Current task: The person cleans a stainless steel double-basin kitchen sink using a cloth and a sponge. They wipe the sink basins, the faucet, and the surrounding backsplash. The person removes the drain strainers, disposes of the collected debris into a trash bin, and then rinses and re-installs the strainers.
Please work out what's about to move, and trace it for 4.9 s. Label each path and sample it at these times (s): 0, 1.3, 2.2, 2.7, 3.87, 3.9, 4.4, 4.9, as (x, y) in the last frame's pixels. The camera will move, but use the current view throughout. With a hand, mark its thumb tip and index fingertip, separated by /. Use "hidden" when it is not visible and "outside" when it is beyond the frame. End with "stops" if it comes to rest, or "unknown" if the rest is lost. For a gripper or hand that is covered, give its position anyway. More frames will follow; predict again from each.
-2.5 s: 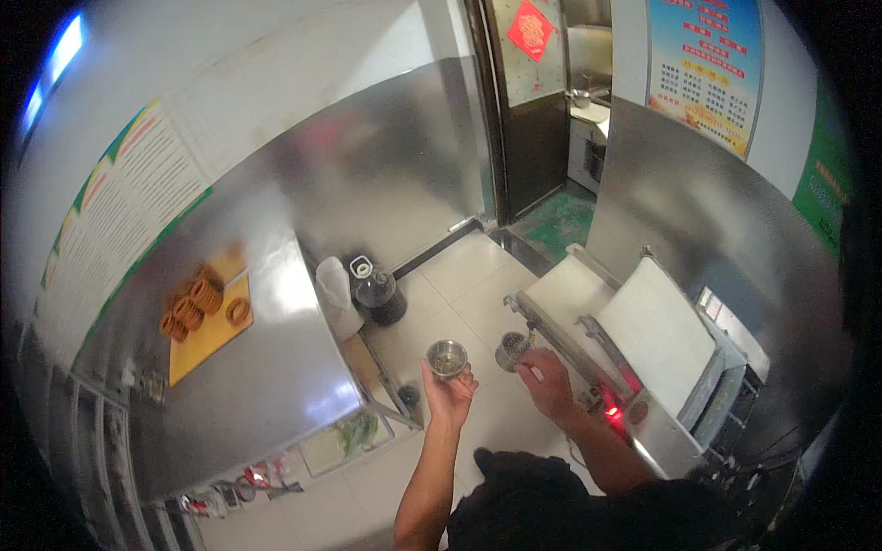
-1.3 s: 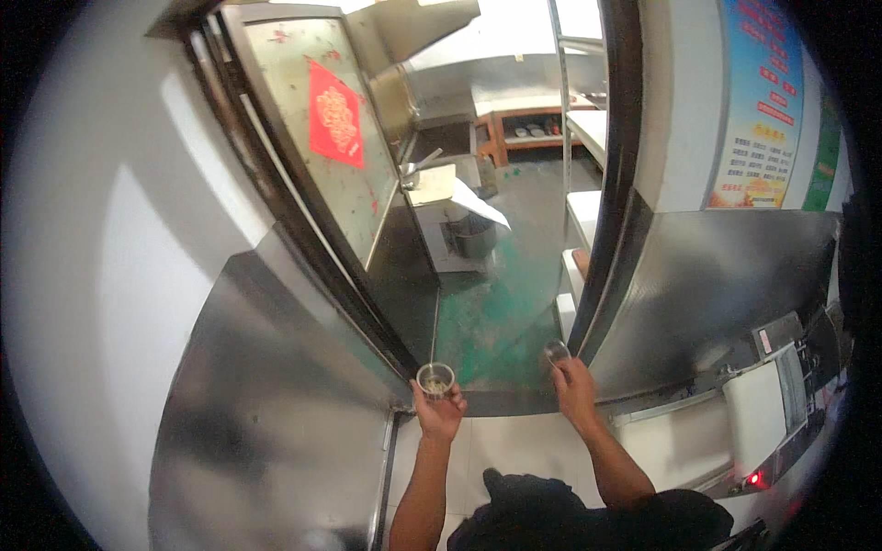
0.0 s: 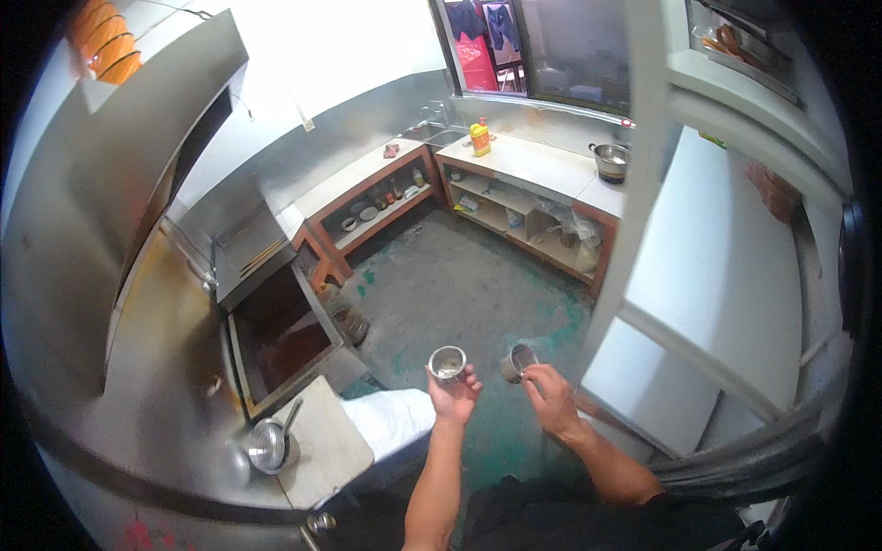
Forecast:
steel drain strainer basket: (446, 364) (380, 170) (400, 127) (412, 132) (430, 156) stops
steel drain strainer basket: (518, 362) (430, 148) (436, 127) (448, 150) stops
left hand: (425, 367)/(459, 361) (371, 170)/(384, 167) (394, 125)/(403, 125) (408, 128)/(412, 132) (430, 158)/(429, 153) (431, 158)/(430, 153) (429, 158)/(431, 160) (426, 158)/(429, 163)
right hand: (527, 385)/(528, 377) (432, 151)/(433, 150) (439, 127)/(439, 128) (452, 149)/(450, 150) (446, 130)/(448, 130) (444, 125)/(446, 124) (429, 112)/(430, 109) (427, 110)/(429, 107)

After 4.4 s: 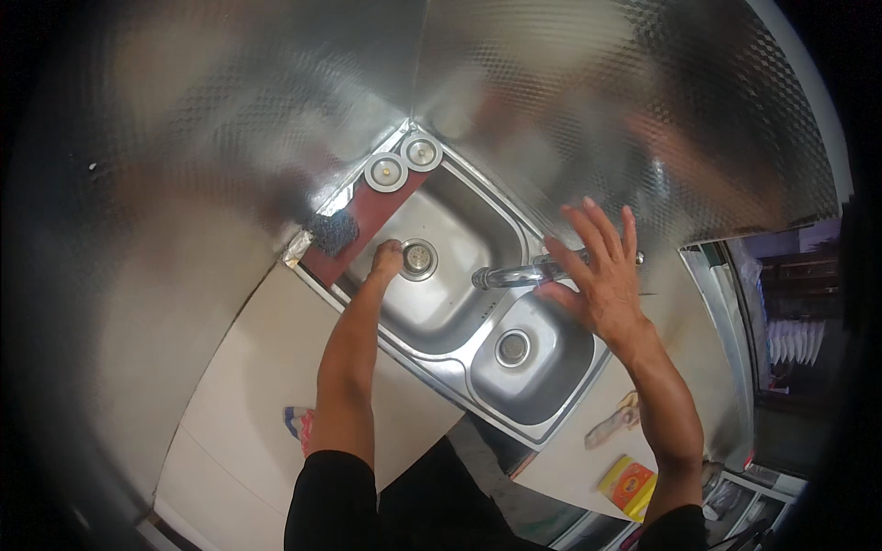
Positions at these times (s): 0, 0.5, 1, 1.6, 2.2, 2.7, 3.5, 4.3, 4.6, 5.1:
steel drain strainer basket: (418, 258) (418, 258) (418, 258) (409, 259) (413, 259) (421, 267) (411, 284) (420, 274) (411, 286) (422, 284)
chrome faucet spout: (517, 275) (515, 245) stops
chrome faucet lever: (616, 252) (615, 253) (615, 254) (620, 253) (624, 253) (632, 242) stops
left hand: (398, 247)/(401, 247) (385, 239)/(391, 246) (393, 235)/(400, 245) (399, 260)/(403, 241) (407, 262)/(412, 247) (412, 261)/(411, 254) (398, 261)/(410, 261) (414, 260)/(417, 262) (401, 268)/(401, 274) (416, 266)/(422, 265)
right hand: (544, 291)/(552, 247) (536, 262)/(554, 239) (613, 236)/(612, 226) (628, 230)/(627, 221) (629, 233)/(627, 223) (620, 310)/(628, 281) (423, 276)/(420, 278) (437, 260)/(427, 263) (411, 299)/(414, 290) (425, 283)/(422, 287)

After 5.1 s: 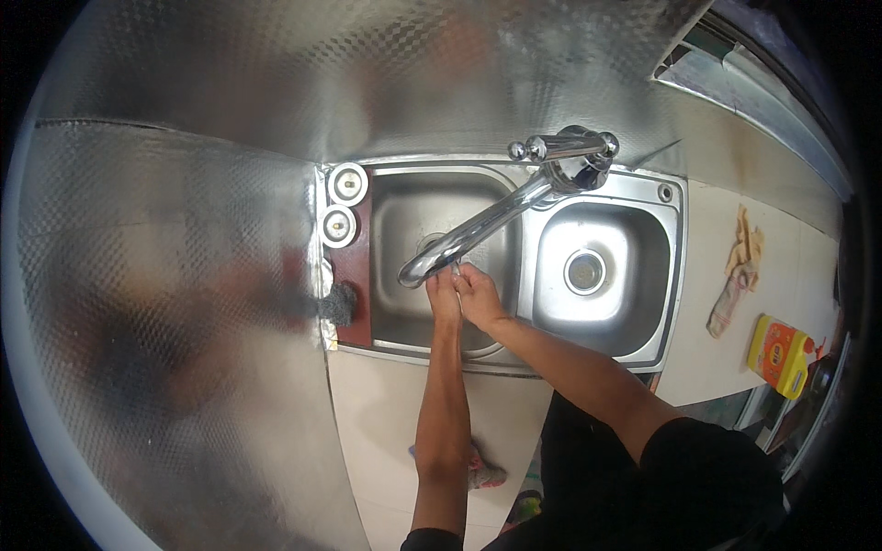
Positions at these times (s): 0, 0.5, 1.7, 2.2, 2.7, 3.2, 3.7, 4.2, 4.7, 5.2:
steel drain strainer basket: (456, 277) (436, 278) (430, 301) (433, 293) (433, 295) (435, 298) (449, 290) (443, 281) (439, 265) (436, 270)
left hand: (442, 263)/(449, 256) (424, 278)/(438, 288) (431, 300)/(428, 299) (424, 295)/(426, 293) (439, 306)/(436, 289) (437, 294)/(429, 291) (444, 296)/(440, 279) (437, 289)/(426, 272) (418, 263)/(419, 257) (444, 270)/(418, 266)
right hand: (454, 278)/(457, 281) (446, 308)/(443, 300) (443, 324)/(434, 311) (443, 321)/(437, 319) (574, 286)/(567, 254) (585, 280)/(581, 258) (491, 304)/(452, 286) (469, 306)/(452, 275) (434, 269)/(439, 268) (456, 278)/(456, 257)

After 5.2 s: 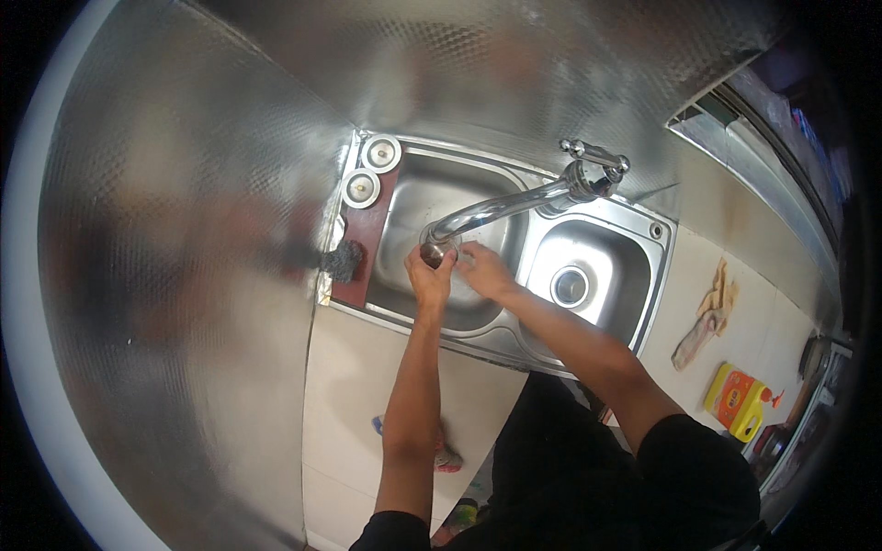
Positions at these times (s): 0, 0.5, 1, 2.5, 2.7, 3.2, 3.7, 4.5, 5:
steel drain strainer basket: (438, 253) (458, 265) (484, 289) (570, 205) (581, 210) stops
chrome faucet spout: (489, 209) (489, 209) (489, 209) (489, 209) (489, 209) (476, 209) (483, 242) (514, 249) (529, 263)
left hand: (448, 254)/(424, 246) (471, 276)/(439, 251) (459, 268)/(479, 267) (451, 316)/(442, 311) (457, 310)/(450, 306) (483, 292)/(471, 281) (497, 325)/(474, 305) (463, 381)/(441, 364) (457, 379)/(433, 362)
right hand: (458, 263)/(462, 245) (461, 266)/(465, 252) (486, 261)/(486, 280) (584, 214)/(578, 215) (601, 233)/(598, 234) (484, 236)/(467, 198) (489, 262)/(476, 233) (503, 277)/(512, 243) (566, 193)/(536, 156)

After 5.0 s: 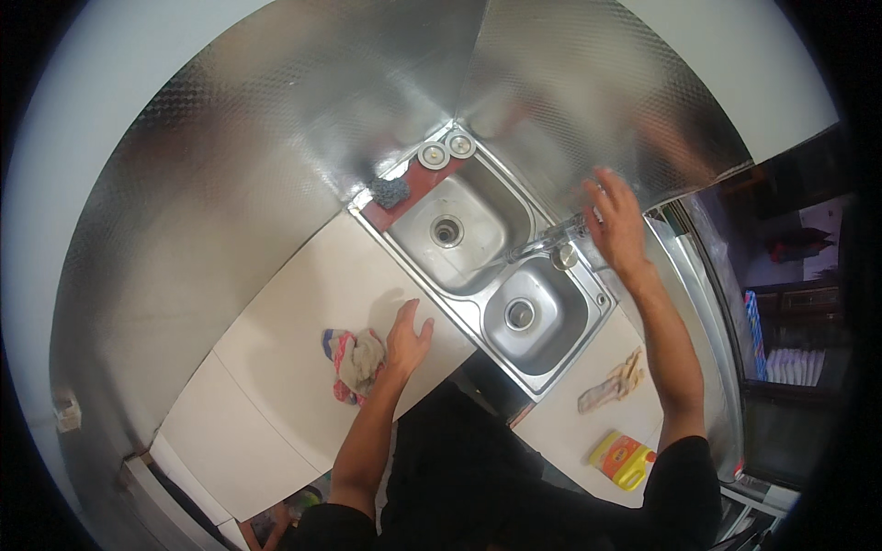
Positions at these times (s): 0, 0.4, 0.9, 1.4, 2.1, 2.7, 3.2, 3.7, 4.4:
chrome faucet spout: (542, 245) (542, 245) (534, 233) (537, 169) (543, 163) (548, 172) stops
chrome faucet lever: (602, 205) (601, 207) (587, 212) (591, 207) (586, 207) (604, 208) (580, 199) (593, 201) (593, 201)
left hand: (430, 320)/(415, 300) (548, 269)/(537, 258) (533, 232)/(545, 236) (539, 162)/(551, 182) (545, 155)/(555, 173) (494, 245)/(479, 233) (364, 358)/(341, 341) (365, 357)/(350, 343) (354, 354)/(342, 335)
right hand: (587, 210)/(588, 182) (598, 196)/(597, 190) (583, 209)/(583, 204) (587, 189)/(588, 182) (584, 190)/(582, 183) (610, 195)/(607, 188) (577, 191)/(574, 180) (561, 341)/(567, 327) (566, 408)/(576, 401)

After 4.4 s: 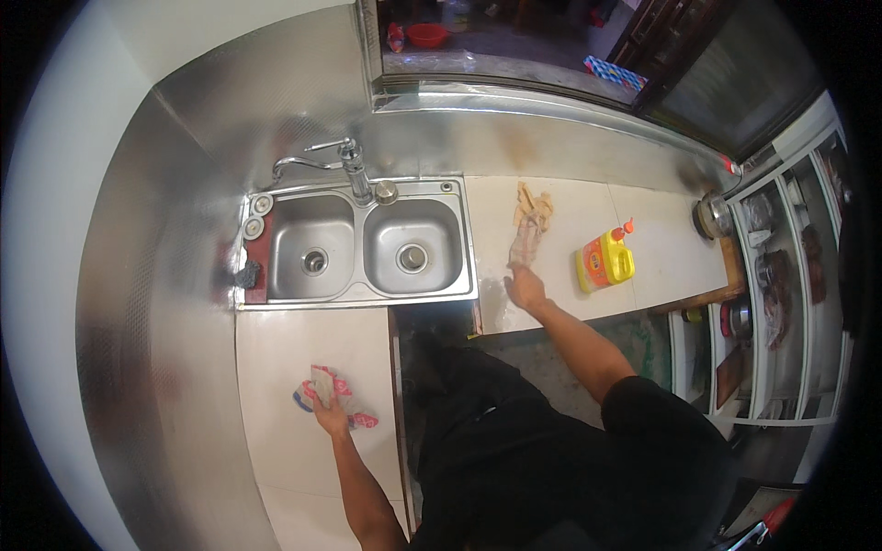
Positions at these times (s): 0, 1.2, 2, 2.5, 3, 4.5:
beige cleaning cloth: (524, 245) (530, 229) (389, 231) (318, 228) (337, 241) (294, 253)
left hand: (332, 394)/(315, 390) (342, 363)/(318, 363) (390, 237)/(382, 235) (294, 306)/(268, 307) (300, 307)/(275, 303) (297, 309)/(275, 304)
right hand: (506, 278)/(510, 266) (537, 199)/(523, 206) (390, 220)/(381, 228) (316, 231)/(317, 225) (341, 247)/(336, 243) (291, 262)/(287, 259)

